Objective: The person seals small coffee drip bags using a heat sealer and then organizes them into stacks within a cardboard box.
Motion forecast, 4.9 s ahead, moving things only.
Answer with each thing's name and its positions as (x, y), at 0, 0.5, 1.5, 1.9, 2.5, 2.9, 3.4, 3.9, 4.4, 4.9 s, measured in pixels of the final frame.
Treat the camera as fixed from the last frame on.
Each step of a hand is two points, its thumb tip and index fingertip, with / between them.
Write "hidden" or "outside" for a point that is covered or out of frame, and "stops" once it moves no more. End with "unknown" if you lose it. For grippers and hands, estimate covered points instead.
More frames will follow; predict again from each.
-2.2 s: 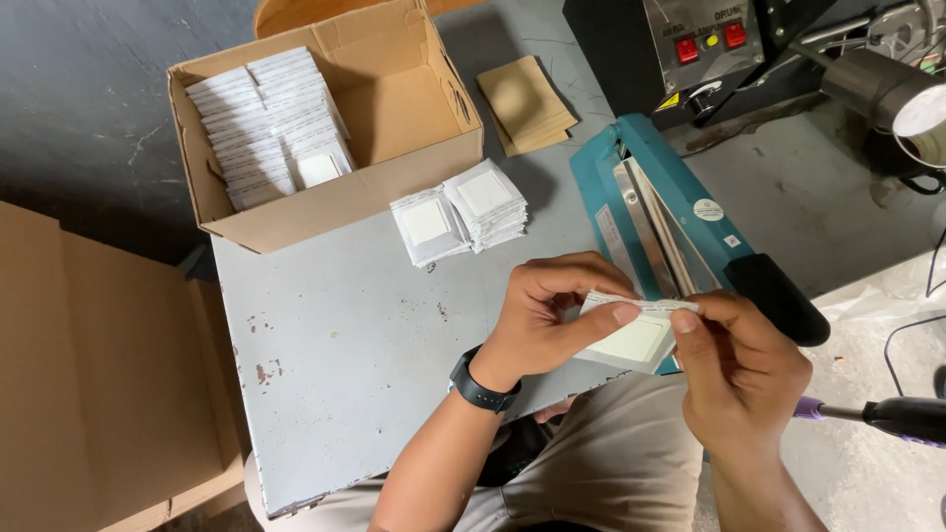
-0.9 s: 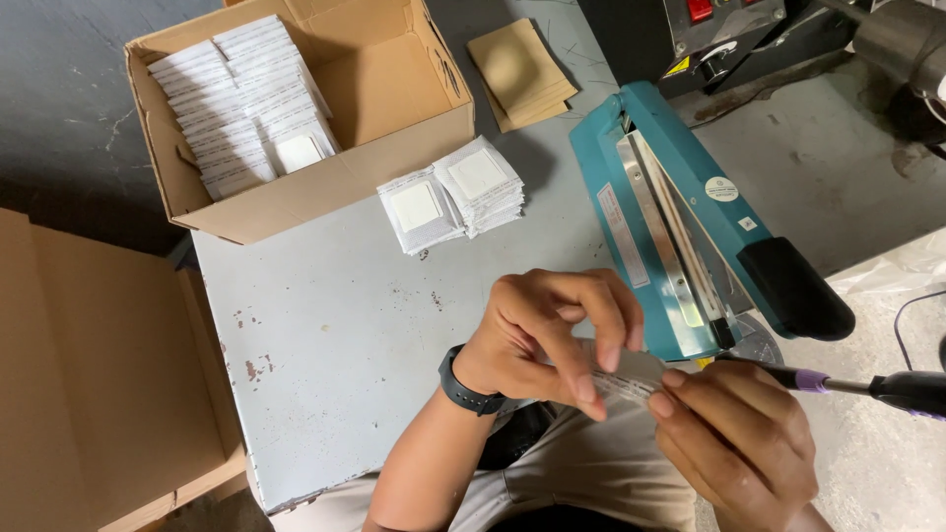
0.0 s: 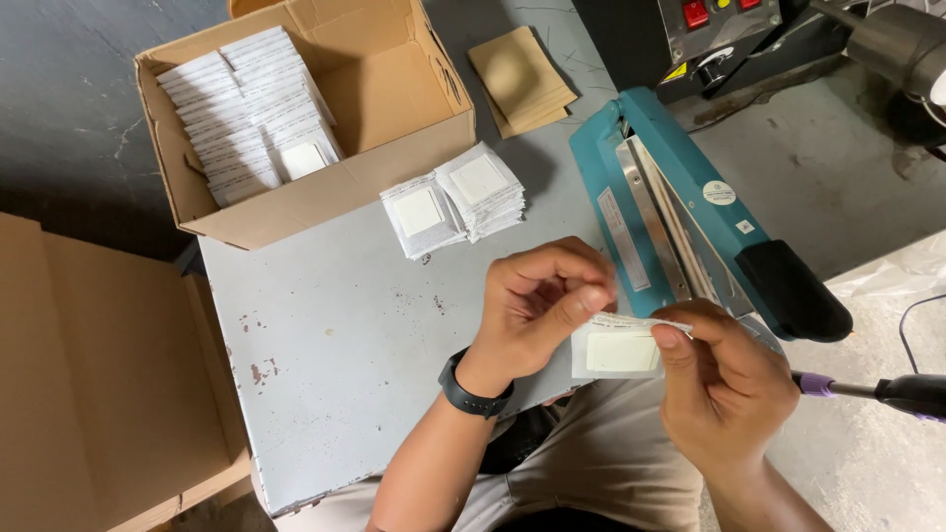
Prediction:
white coffee drip bag: (621, 349) (614, 364) (566, 481) (560, 481) (561, 465) (575, 464) (588, 453) (604, 461) (618, 480) (609, 488)
left hand: (605, 299)/(608, 296) (611, 298)/(616, 307) (580, 422)/(579, 414) (545, 411)/(558, 423) (554, 415)/(555, 424) (537, 426)/(548, 434) (505, 409)/(532, 412) (510, 464)/(523, 455) (545, 517)/(552, 520) outside/(567, 530)
right hand: (662, 325)/(661, 325) (650, 335)/(648, 333) (580, 421)/(580, 424) (569, 426)/(577, 427) (578, 420)/(581, 416) (597, 419)/(599, 416) (618, 422)/(619, 416) (644, 485)/(647, 466) (667, 516)/(659, 507) (635, 500)/(659, 479)

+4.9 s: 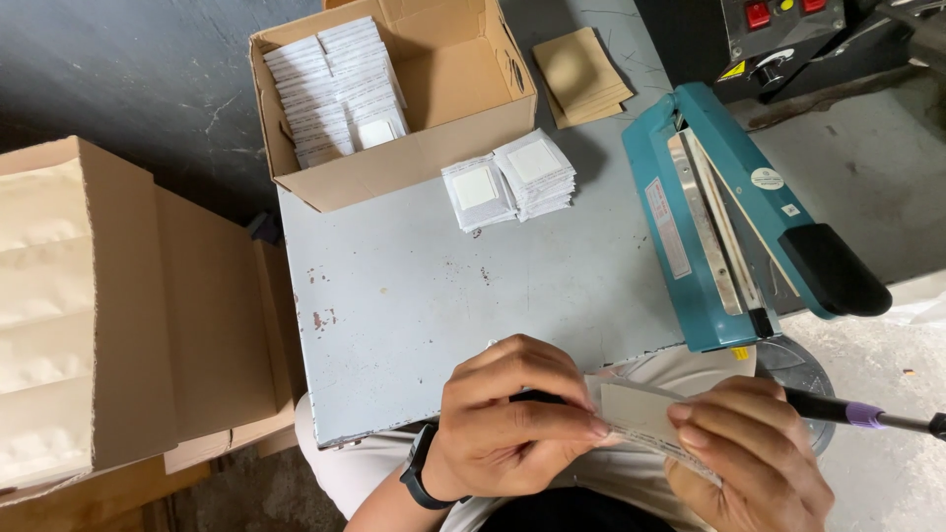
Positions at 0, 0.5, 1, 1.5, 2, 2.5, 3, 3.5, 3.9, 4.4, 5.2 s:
white coffee drip bag: (643, 415) (637, 424) (609, 318) (589, 301) (597, 298) (581, 296) (551, 292) (507, 311) (485, 313) (482, 306) (459, 172)
left hand: (596, 428)/(606, 427) (584, 437)/(626, 451) (576, 334)/(562, 307) (588, 295)/(591, 273) (602, 285)/(612, 268) (583, 271)/(577, 262) (540, 292)/(527, 265) (500, 322)/(496, 308) (490, 317)/(494, 303) (492, 316)/(486, 294) (452, 199)/(460, 196)
right hand: (665, 445)/(690, 425) (674, 428)/(668, 411) (644, 337)/(646, 324) (583, 336)/(579, 313) (580, 337)/(584, 332) (578, 335)/(578, 333) (588, 317)/(585, 311) (515, 305)/(516, 288) (508, 304)/(495, 298) (515, 302)/(498, 294) (533, 287)/(530, 271)

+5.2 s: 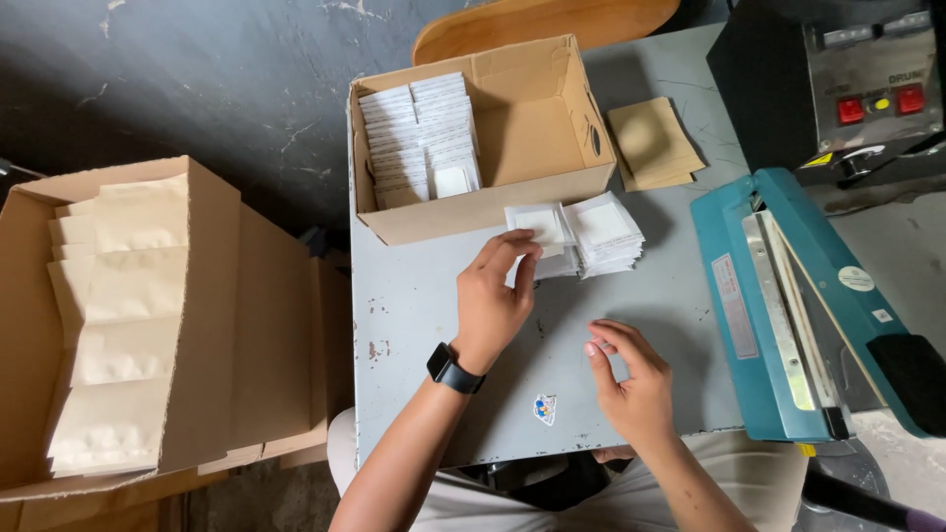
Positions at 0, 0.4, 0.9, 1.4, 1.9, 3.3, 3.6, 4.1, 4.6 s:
short stack of white drip bags: (547, 248) (547, 248) (547, 248) (538, 243) (534, 240) (525, 256) (527, 256) (529, 255) (540, 251)
left hand: (527, 254)/(535, 252) (545, 277)/(544, 264) (523, 252)/(489, 228) (493, 241)/(493, 232) (514, 251)/(497, 228) (526, 265)/(495, 234) (526, 265)/(495, 233) (527, 266)/(502, 234) (526, 298)/(510, 241)
right hand: (593, 347)/(591, 331) (594, 346)/(590, 332) (546, 309)/(546, 283) (525, 281)/(527, 249) (519, 279)/(528, 248) (516, 291)/(537, 248) (515, 292)/(537, 249) (525, 290)/(540, 252) (543, 289)/(526, 265)

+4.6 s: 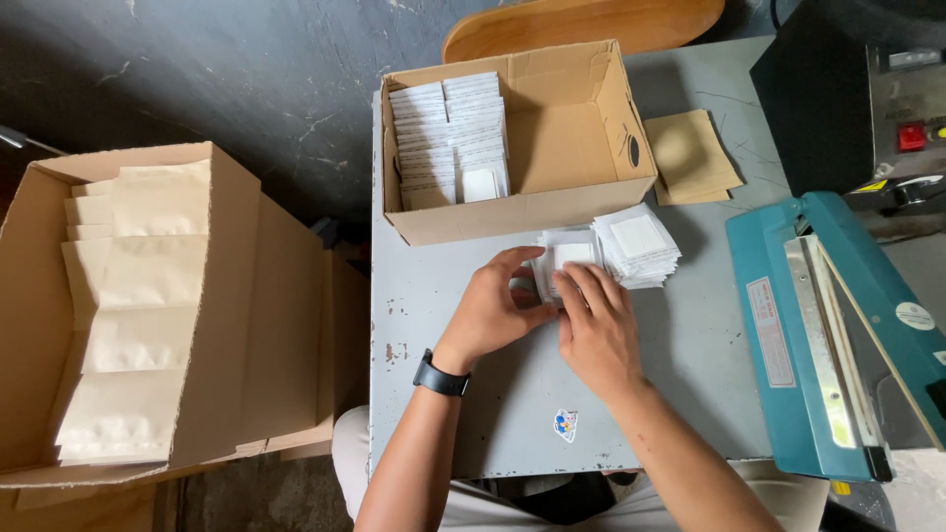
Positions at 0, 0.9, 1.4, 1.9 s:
left hand: (555, 313)/(540, 252) (548, 298)/(538, 249) (566, 300)/(541, 244) (572, 294)/(533, 239)
right hand: (570, 303)/(555, 277) (579, 292)/(564, 282) (660, 253)/(678, 233) (650, 258)/(681, 228)

